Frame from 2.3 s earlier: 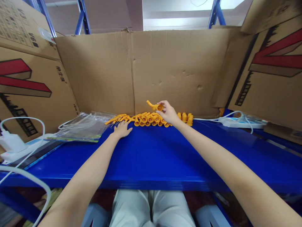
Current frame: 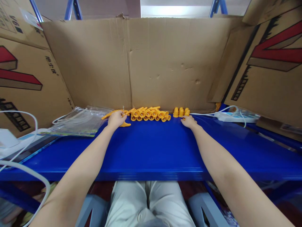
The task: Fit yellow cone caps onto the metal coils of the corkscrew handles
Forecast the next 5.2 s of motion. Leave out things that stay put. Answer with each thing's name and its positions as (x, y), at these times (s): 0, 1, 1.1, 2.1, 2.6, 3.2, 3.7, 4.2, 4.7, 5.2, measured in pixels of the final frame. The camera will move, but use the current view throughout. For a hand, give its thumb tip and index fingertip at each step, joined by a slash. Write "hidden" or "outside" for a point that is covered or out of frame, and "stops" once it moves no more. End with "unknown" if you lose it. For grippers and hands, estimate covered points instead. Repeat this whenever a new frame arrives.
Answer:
yellow corkscrew handle with metal coil: (124, 124) (132, 121) (133, 121) (135, 122) (135, 121) (135, 121) (135, 121) (135, 121) (135, 120) (136, 108)
yellow cone cap: (185, 117) (161, 114) (156, 117) (149, 121) (149, 121) (150, 121) (149, 122) (149, 122) (149, 120) (147, 106)
left hand: (126, 116)/(124, 117) (133, 123)/(133, 119) (133, 124)/(133, 121) (136, 125)/(137, 122) (136, 124)/(137, 121) (137, 124)/(138, 121) (136, 124)/(136, 121) (140, 124)/(136, 121) (139, 124)/(137, 118) (131, 117)/(129, 108)
right hand: (181, 119)/(181, 117) (160, 118)/(156, 111) (159, 120)/(154, 115) (150, 123)/(150, 119) (151, 122)/(152, 122) (153, 114)/(154, 125) (151, 124)/(152, 120) (151, 121)/(154, 125) (152, 118)/(152, 121) (146, 107)/(148, 103)

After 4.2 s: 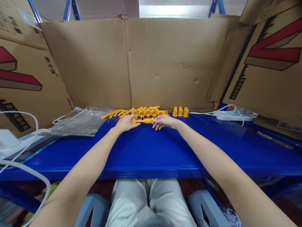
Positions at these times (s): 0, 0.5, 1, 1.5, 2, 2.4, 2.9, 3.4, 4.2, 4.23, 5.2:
yellow corkscrew handle with metal coil: (134, 120) (135, 120) (136, 108) stops
yellow cone cap: (149, 121) (148, 120) (147, 106) (138, 112) stops
yellow corkscrew handle with metal coil: hidden hidden hidden hidden hidden (120, 118) (120, 114) (122, 118) (126, 120) (126, 121) (131, 120)
yellow cone cap: hidden hidden hidden hidden hidden hidden hidden (180, 111) (179, 115) (179, 115) (163, 105)
left hand: (139, 124)/(136, 120) (139, 123)/(136, 118) (131, 117)/(129, 107) (126, 122)/(123, 120) (120, 119)/(121, 118) (118, 109)/(121, 108) (123, 111)/(122, 116) (121, 119)/(121, 120) (129, 124)/(124, 119) (129, 124)/(125, 119) (133, 124)/(131, 123)
right hand: (150, 120)/(153, 124) (151, 117)/(151, 120) (145, 106)/(148, 103) (139, 114)/(133, 110) (136, 117)/(133, 111) (134, 116)/(133, 113) (144, 108)/(142, 102) (179, 113)/(178, 107) (170, 116)/(172, 114) (171, 116)/(172, 115) (163, 107)/(161, 104)

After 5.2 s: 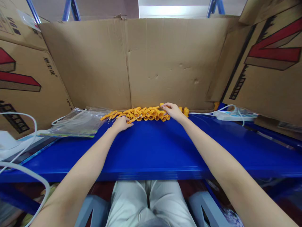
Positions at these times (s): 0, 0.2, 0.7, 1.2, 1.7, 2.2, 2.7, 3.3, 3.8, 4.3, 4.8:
yellow cone cap: (163, 105) (152, 116) (150, 121) (149, 122) (151, 122) (151, 120) stops
left hand: (133, 124)/(131, 123) (132, 126)/(132, 121) (132, 126)/(133, 121) (135, 126)/(135, 121) (134, 126)/(133, 122) (133, 126)/(132, 121) (134, 125)/(133, 121) (137, 124)/(139, 122) stops
right hand: (163, 107)/(160, 105) (153, 119)/(151, 110) (152, 125)/(151, 120) (151, 125)/(149, 120) (154, 125)/(152, 120) (153, 125)/(151, 120) (153, 125)/(151, 119) (151, 121)/(152, 119) (152, 123)/(153, 120) (151, 119)/(151, 123) (151, 113)/(153, 124)

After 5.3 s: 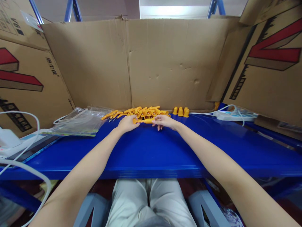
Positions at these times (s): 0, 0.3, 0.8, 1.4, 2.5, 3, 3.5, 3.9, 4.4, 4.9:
yellow corkscrew handle with metal coil: (135, 121) (136, 121) (136, 121) (137, 122) (137, 122) (140, 114) (138, 99) (130, 109) stops
yellow cone cap: (149, 120) (150, 121) (150, 120) (150, 122) (150, 121) (153, 110) (145, 103) (133, 113) hidden hidden
left hand: (139, 124)/(137, 122) (140, 124)/(137, 122) (140, 124)/(137, 122) (141, 124)/(138, 121) (140, 124)/(138, 122) (142, 125)/(136, 109) (135, 127)/(133, 120) (131, 123)/(131, 119) (122, 122)/(121, 120) (116, 113)/(117, 112)
right hand: (150, 122)/(152, 121) (151, 116)/(154, 125) (151, 122)/(152, 120) (153, 112)/(153, 126) (153, 123)/(152, 120) (154, 110)/(156, 108) (143, 105)/(140, 100) (133, 115)/(129, 111) (132, 117)/(129, 114) (130, 117)/(129, 113)

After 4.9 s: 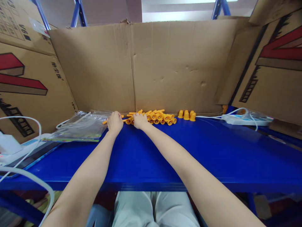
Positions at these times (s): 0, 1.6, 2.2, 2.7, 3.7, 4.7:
yellow corkscrew handle with metal coil: (120, 117) (129, 125) (130, 126) (132, 124) (138, 127) (139, 126)
yellow cone cap: (193, 117) (193, 118) (191, 118) (189, 120) hidden (156, 125)
left hand: (119, 116)/(121, 116) (129, 124)/(126, 128) (130, 124)/(126, 128) (136, 128)/(132, 127) (139, 129)/(139, 127) (142, 129)/(141, 125)
right hand: (134, 121)/(132, 117) (191, 119)/(191, 117) (187, 122)/(187, 121) (184, 124)/(186, 121) unknown

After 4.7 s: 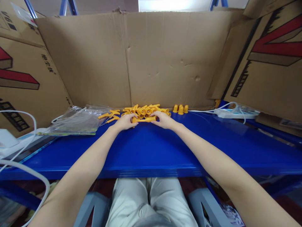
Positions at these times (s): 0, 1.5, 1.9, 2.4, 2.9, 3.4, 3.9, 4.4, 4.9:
left hand: (137, 123)/(137, 120) (136, 122)/(137, 120) (135, 122)/(136, 119) (135, 122)/(136, 119) (138, 124)/(135, 121) (139, 124)/(136, 121) (139, 124)/(136, 121) (142, 125)/(137, 123) (143, 125)/(140, 121)
right hand: (152, 121)/(149, 117) (151, 111)/(152, 123) (150, 118)/(152, 119) (150, 114)/(154, 121) (148, 123)/(151, 119) (148, 119)/(155, 124) (149, 117)/(155, 123) (149, 123)/(149, 123) (149, 126)/(152, 126)

